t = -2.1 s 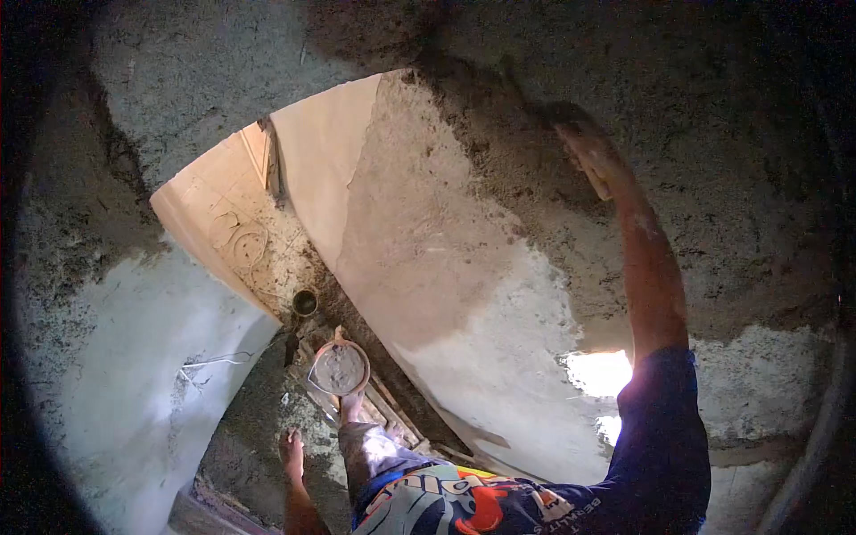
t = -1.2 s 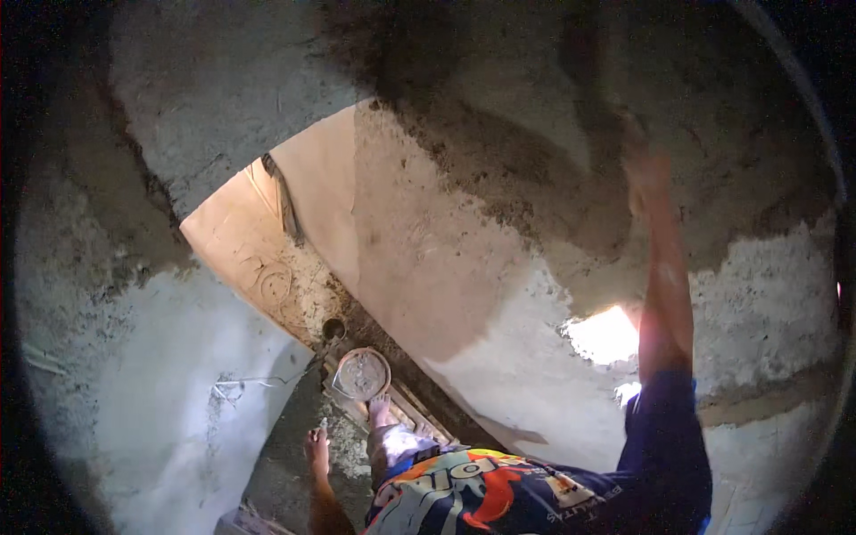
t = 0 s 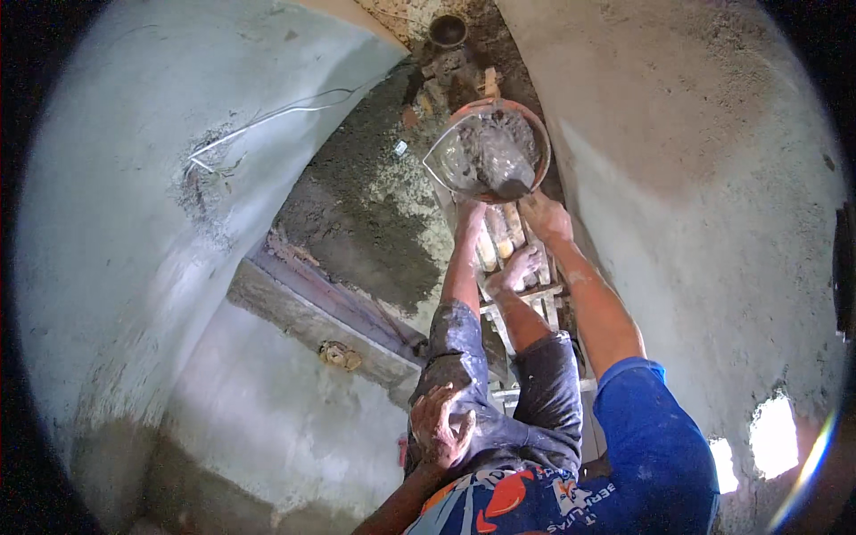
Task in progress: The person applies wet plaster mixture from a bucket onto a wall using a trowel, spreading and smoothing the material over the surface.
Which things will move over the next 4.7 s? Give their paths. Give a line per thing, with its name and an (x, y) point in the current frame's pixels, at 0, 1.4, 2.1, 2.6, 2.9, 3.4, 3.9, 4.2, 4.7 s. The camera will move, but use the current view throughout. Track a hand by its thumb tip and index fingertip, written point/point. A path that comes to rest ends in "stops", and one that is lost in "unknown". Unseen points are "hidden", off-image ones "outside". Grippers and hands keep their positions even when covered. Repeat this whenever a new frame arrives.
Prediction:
steel trowel with wooden handle: (508, 177) hidden hidden hidden (639, 275) (479, 168) (521, 168) (511, 179) (494, 187)
left hand: (470, 414)/(457, 394) (388, 315)/(392, 312) (377, 302)/(380, 307) (410, 323)/(411, 312) (489, 395)/(478, 384) (473, 415)/(459, 392) (471, 415)/(457, 392) stops

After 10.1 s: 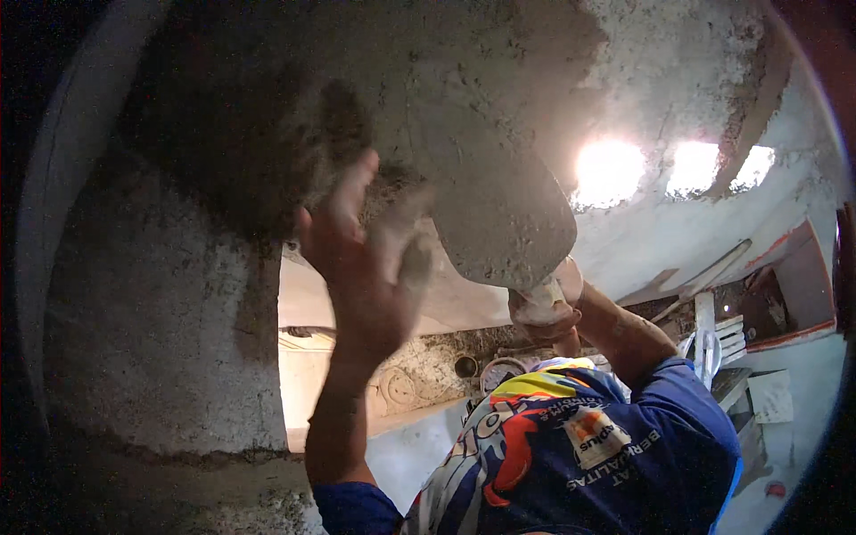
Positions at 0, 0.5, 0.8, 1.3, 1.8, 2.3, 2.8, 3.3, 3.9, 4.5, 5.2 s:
steel trowel with wooden handle: (502, 214) (485, 261) (580, 323) (567, 310) (564, 331) (536, 362) (513, 374) (530, 377) (519, 379) (428, 387) (377, 112)
left hand: (422, 234)/(418, 198) (459, 333)/(440, 307) (492, 431)/(489, 425) (490, 428)/(484, 424) (501, 443)/(498, 443) (552, 416)/(547, 420) (579, 415)/(558, 420) (578, 412)/(557, 416) (557, 416)/(543, 418) (518, 436)/(521, 439) (499, 438)/(495, 440)
right hand: (530, 251)/(508, 270) (531, 281)/(535, 294) (600, 334)/(607, 334) (593, 326)/(599, 324) (594, 333)/(599, 331) (555, 351)/(556, 349) (534, 374)/(532, 370) (540, 372)/(539, 370) (538, 371)/(543, 367) (465, 361)/(460, 351) (415, 92)/(426, 88)

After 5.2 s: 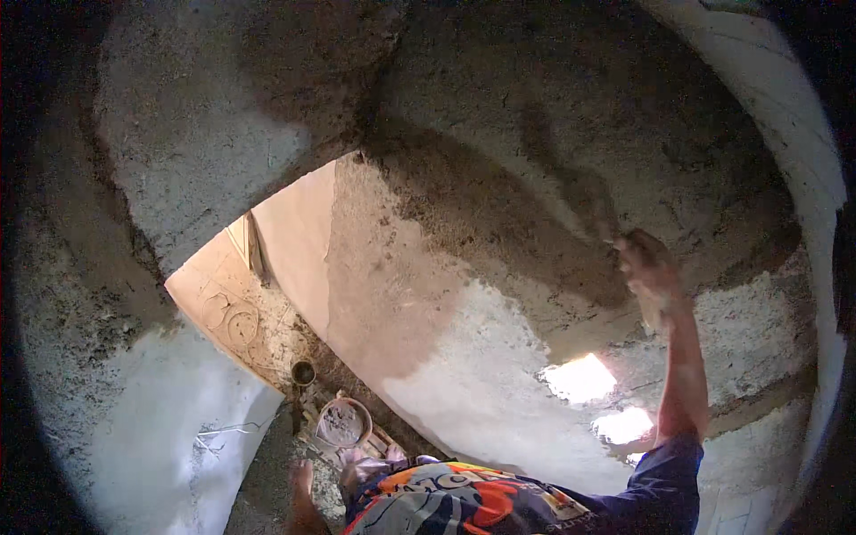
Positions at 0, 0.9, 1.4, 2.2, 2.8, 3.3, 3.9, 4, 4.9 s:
steel trowel with wooden handle: (595, 214) (670, 160) (564, 98) (389, 432) (364, 434) (360, 435) (354, 383) (342, 354) (591, 200)
left hand: (311, 455)/(303, 453) (314, 454)/(306, 452) (313, 433)/(309, 431) (371, 475)/(366, 473) (400, 504)/(387, 497) (400, 503)/(387, 494) (353, 466)/(348, 465) (338, 457)/(333, 456) (323, 447)/(319, 449)
right hand: (630, 242)/(625, 243) (703, 207)/(710, 183) (541, 153)/(538, 155) (415, 438)/(422, 435) (377, 436)/(379, 437) (379, 443)/(385, 439) (401, 387)/(405, 378) (411, 354)/(413, 344) (617, 230)/(624, 220)

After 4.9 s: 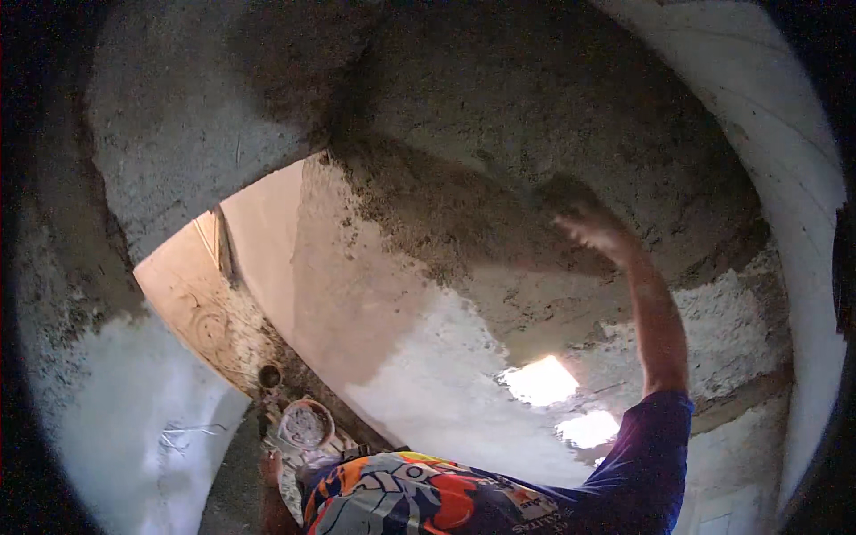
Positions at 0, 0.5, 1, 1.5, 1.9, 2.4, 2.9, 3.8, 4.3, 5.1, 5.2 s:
steel trowel with wooden handle: (528, 194) (618, 103) (520, 170) (351, 374) (274, 435) (267, 441) (304, 409) (318, 403) (363, 442) (498, 325) (525, 321)
orange plaster bucket: (306, 424) (306, 424) (306, 424) (306, 424) (306, 424) (306, 424) (326, 444) (305, 443) (326, 437) (353, 433) (353, 436)
left hand: (278, 451)/(274, 454) (279, 470)/(274, 473) (269, 459)/(265, 460) (294, 494)/(292, 492) (362, 507)/(359, 505) (380, 523)/(375, 523) (331, 479)/(327, 483) (310, 458)/(286, 451) (328, 472)/(304, 467) (352, 462)/(338, 457) (352, 461)/(339, 458)
right hand: (555, 221)/(564, 213) (645, 131)/(670, 122) (537, 209)/(536, 216) (363, 405)/(371, 408) (294, 453)/(296, 454) (281, 463)/(285, 462) (309, 433)/(312, 435) (359, 442)/(356, 433) (406, 453)/(411, 449) (529, 341)/(531, 336) (539, 340)/(542, 332)

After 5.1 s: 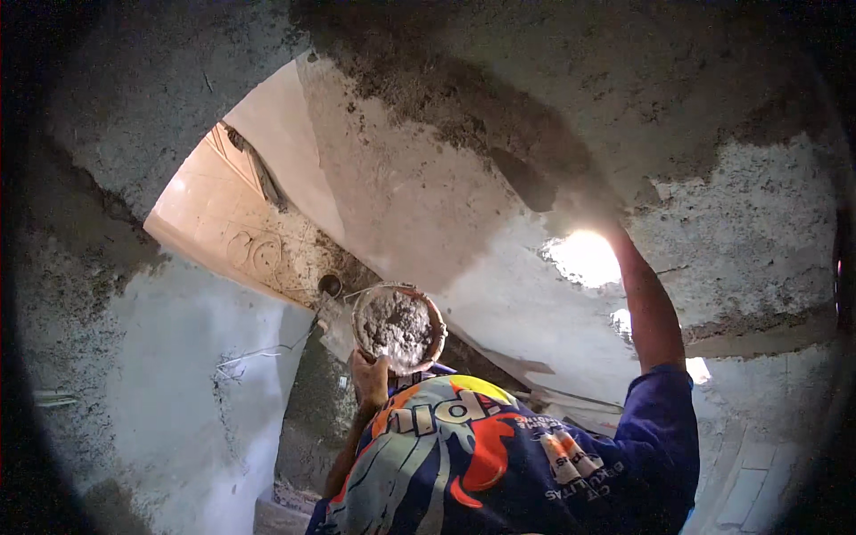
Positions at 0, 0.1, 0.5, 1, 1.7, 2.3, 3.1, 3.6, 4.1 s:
steel trowel with wooden handle: (528, 185) (562, 180) (636, 143) (489, 73) (408, 340) (342, 246) (403, 331) (341, 281) (385, 53)
orange plaster bucket: (399, 328) (398, 331) (393, 324) (398, 330) (398, 328) (385, 332) (394, 325) (383, 337) (374, 339)
left hand: (381, 358)/(368, 354) (381, 357)/(369, 355) (378, 358)/(364, 350) (382, 362)/(366, 362) (387, 363)/(370, 355) (371, 364)/(349, 361) (385, 361)/(370, 352) (369, 369)/(348, 363) (359, 371)/(343, 366)
right hand: (568, 203)/(571, 198) (581, 204)/(585, 194) (671, 189)/(684, 178) (505, 142)/(514, 161) (448, 347)/(457, 340) (400, 232)/(410, 237) (432, 337)/(433, 333) (389, 268)/(398, 259) (436, 119)/(437, 115)

